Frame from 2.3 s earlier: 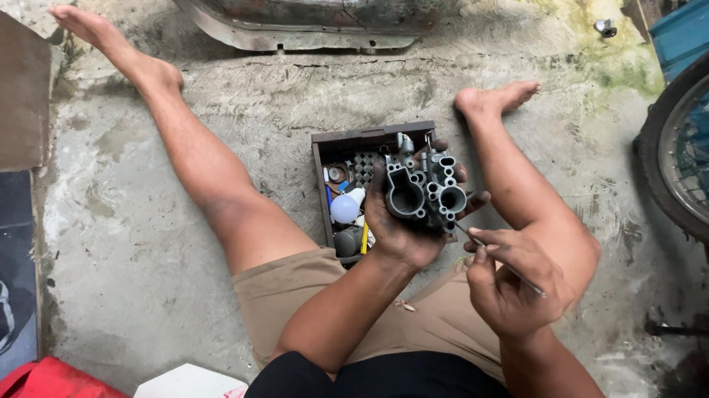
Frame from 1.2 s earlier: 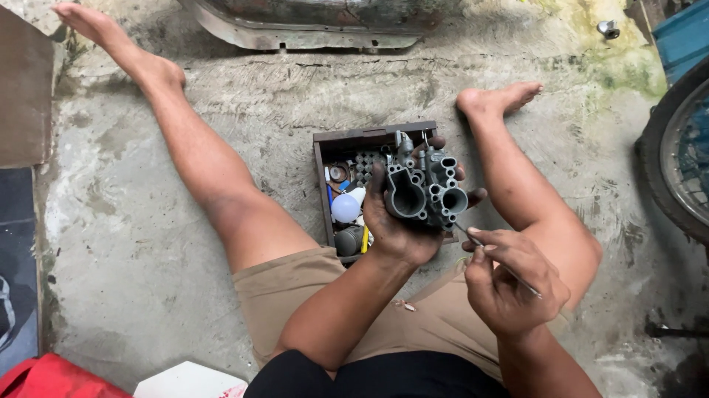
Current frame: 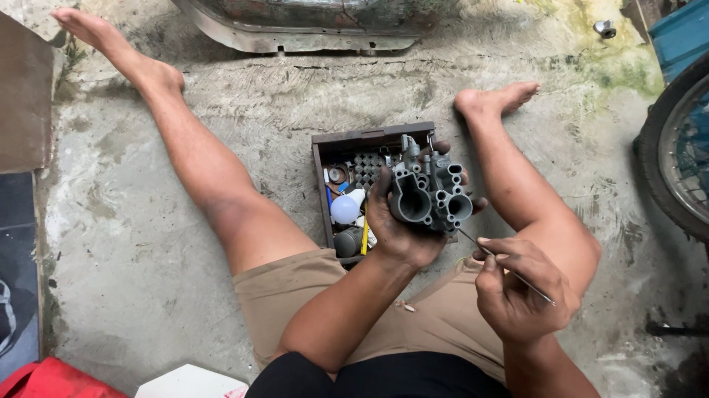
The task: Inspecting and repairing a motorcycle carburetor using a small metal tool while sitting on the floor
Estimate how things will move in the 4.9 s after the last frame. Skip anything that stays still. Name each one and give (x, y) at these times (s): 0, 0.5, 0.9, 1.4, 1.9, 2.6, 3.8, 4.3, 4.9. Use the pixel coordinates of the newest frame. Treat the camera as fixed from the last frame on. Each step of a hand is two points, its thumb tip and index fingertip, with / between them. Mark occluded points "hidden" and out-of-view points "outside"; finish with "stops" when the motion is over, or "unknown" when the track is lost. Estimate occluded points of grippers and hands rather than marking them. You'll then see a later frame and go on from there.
gray metal carburetor body: (430, 191) (433, 193) (432, 191) (432, 189) (429, 189) (432, 193) (431, 190) (433, 171) (446, 197)
thin metal pick tool: (506, 266) (495, 269) (497, 266) (497, 273) (500, 260) (505, 301) (449, 329) (484, 320) (544, 295)
left hand: (382, 167)/(442, 144) (389, 167)/(442, 145) (385, 166)/(443, 143) (386, 164)/(444, 143) (384, 164)/(439, 142) (386, 175)/(448, 140) (380, 168)/(450, 140) (386, 153)/(426, 136) (407, 171)/(441, 154)
right hand: (493, 260)/(510, 257) (478, 265)/(495, 260) (479, 259)/(494, 259) (483, 264)/(501, 264) (484, 250)/(500, 249) (478, 278)/(494, 280) (433, 320)/(441, 320) (468, 313)/(479, 309) (528, 284)/(543, 282)

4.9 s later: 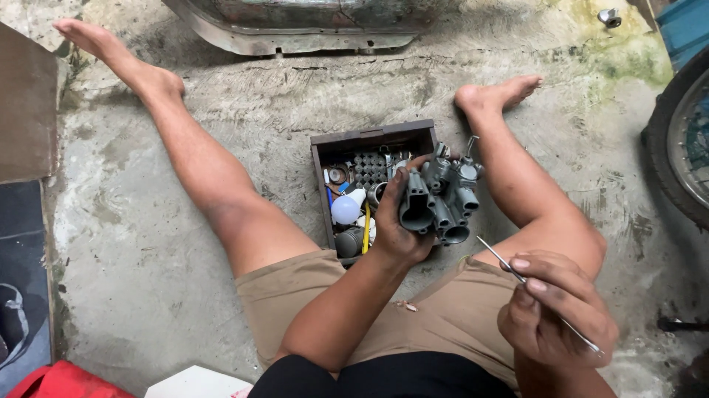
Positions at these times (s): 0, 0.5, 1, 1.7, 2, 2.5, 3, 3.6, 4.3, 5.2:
gray metal carburetor body: (441, 197) (442, 196) (442, 195) (445, 197) (441, 197) (476, 197) (490, 222) (485, 236) (471, 224) (472, 224)
thin metal pick tool: (539, 295) (523, 276) (525, 271) (519, 266) (533, 278) (588, 276) (667, 314) (629, 293) (590, 272) (631, 282)
left hand: (401, 172)/(436, 154) (402, 173)/(435, 157) (400, 174)/(431, 157) (408, 174)/(439, 159) (404, 172)/(437, 154) (443, 175)/(477, 155) (512, 250)/(501, 191) (485, 282)/(482, 160) (492, 264)/(489, 206) (491, 250)/(488, 204)
right hand: (524, 284)/(538, 282) (511, 265)/(523, 267) (510, 264)/(521, 263) (500, 253)/(509, 254) (517, 270)/(530, 267) (591, 279)/(607, 276) (646, 295)/(634, 280) (525, 250)/(530, 231) (660, 307)/(628, 294) (642, 295)/(616, 275)

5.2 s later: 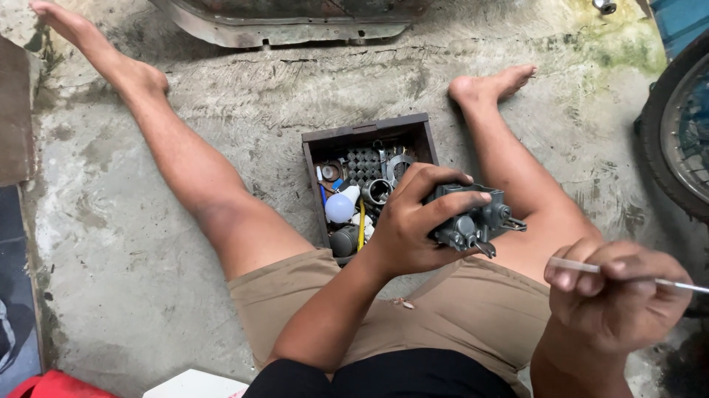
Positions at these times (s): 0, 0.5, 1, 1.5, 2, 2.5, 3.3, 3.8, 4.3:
gray metal carburetor body: (470, 219) (470, 221) (469, 219) (456, 207) (456, 205) (465, 240) (459, 225) (457, 220) (464, 242)
thin metal pick tool: (631, 277) (582, 310) (564, 307) (551, 276) (549, 259) (572, 294) (539, 216) (540, 213) (531, 220)
left hand: (489, 245)/(486, 198) (495, 239)/(490, 210) (483, 228)/(488, 211) (464, 202)/(481, 199) (459, 203)/(480, 195) (474, 258)/(488, 226) (476, 270)/(477, 172) (474, 267)/(471, 170) (464, 290)/(490, 185)
right hand: (642, 290)/(617, 270) (561, 292)/(573, 297) (536, 289)/(575, 293) (524, 281)/(536, 265) (522, 254)/(532, 250) (530, 287)/(525, 280) (502, 230)/(542, 203) (515, 215)/(525, 208) (513, 236)/(508, 233)

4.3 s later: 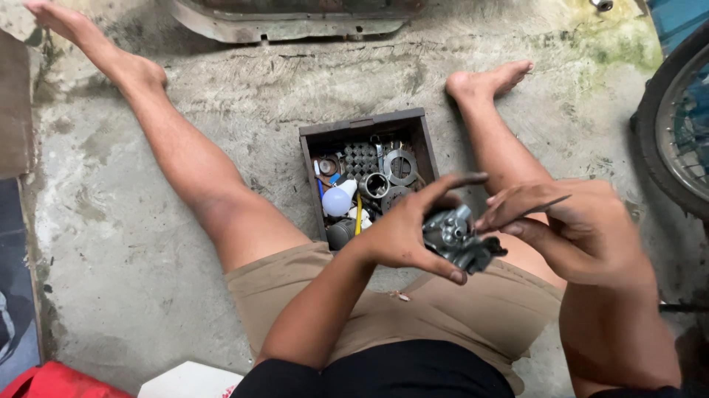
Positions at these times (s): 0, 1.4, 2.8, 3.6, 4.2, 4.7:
gray metal carburetor body: (458, 238) (490, 114) (453, 163) (459, 165) (477, 171) (484, 179)
left hand: (457, 285)/(483, 180) (533, 146)/(521, 79) (467, 199)/(500, 111) (471, 206)/(508, 118) (456, 204)/(521, 119) (464, 211)/(514, 122)
right hand: (505, 231)/(500, 228) (452, 139)/(497, 94) (491, 154)/(485, 136) (504, 132)/(487, 141) (515, 142)/(491, 151) (497, 140)/(487, 158)

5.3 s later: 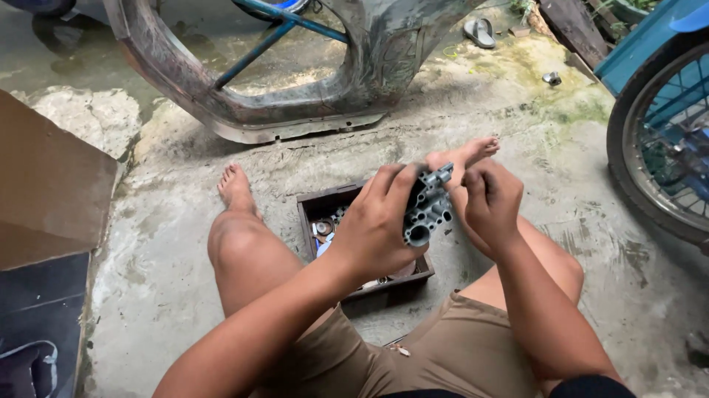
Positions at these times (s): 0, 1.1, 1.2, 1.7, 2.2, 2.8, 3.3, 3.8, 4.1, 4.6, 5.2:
gray metal carburetor body: (424, 205) (405, 215) (399, 208) (380, 220) (369, 229) (374, 231) (365, 226) (376, 223) (360, 218) (321, 231) (327, 229)
thin metal pick tool: hidden hidden hidden hidden hidden hidden hidden hidden (407, 226) (429, 238) (399, 235)
left hand: (418, 235)/(424, 162) (412, 245)/(401, 173) (408, 241)/(393, 171) (386, 248)/(367, 181) (379, 253)/(353, 189) (390, 254)/(358, 192) (386, 247)/(350, 191) (380, 245)/(349, 195) (330, 221)/(318, 194) (313, 232)/(313, 228) (324, 236)/(316, 224)
right hand: (473, 167)/(465, 185) (552, 162)/(524, 175) (519, 169)/(501, 180) (417, 197)/(409, 211) (474, 182)/(457, 184) (424, 190)/(422, 202) (467, 226)/(462, 227) (392, 243)/(391, 234) (392, 238)/(391, 224) (421, 231)/(399, 239) (386, 240)/(382, 230)

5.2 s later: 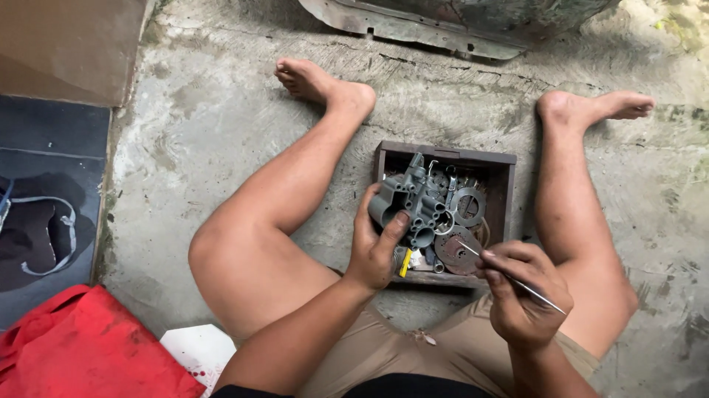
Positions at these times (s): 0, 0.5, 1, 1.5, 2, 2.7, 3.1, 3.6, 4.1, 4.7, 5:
gray metal carburetor body: (408, 206) (409, 211) (413, 214) (414, 211) (411, 206) (414, 207) (416, 208) stops
thin metal pick tool: (512, 277) (490, 267) (490, 275) (477, 278) (480, 267) (474, 255) (474, 258) (477, 259) (474, 265) (475, 272) (517, 273)
left hand: (403, 220)/(391, 186) (393, 231)/(401, 187) (385, 223)/(398, 189) (384, 220)/(410, 190) (387, 214)/(387, 190) (404, 221)/(395, 190) (414, 228)/(400, 189) (420, 236)/(405, 189) (412, 234)/(406, 190) (410, 234)/(409, 191) (397, 219)/(403, 191)
right hand: (487, 270)/(488, 256) (473, 265)/(475, 254) (480, 275)/(494, 269) (480, 283)/(483, 275) (481, 270)/(488, 266) (473, 261)/(480, 253) (470, 263)/(475, 254) (481, 261)/(487, 261) (470, 273)/(472, 265) (464, 270)/(475, 268) (518, 277)/(529, 271)

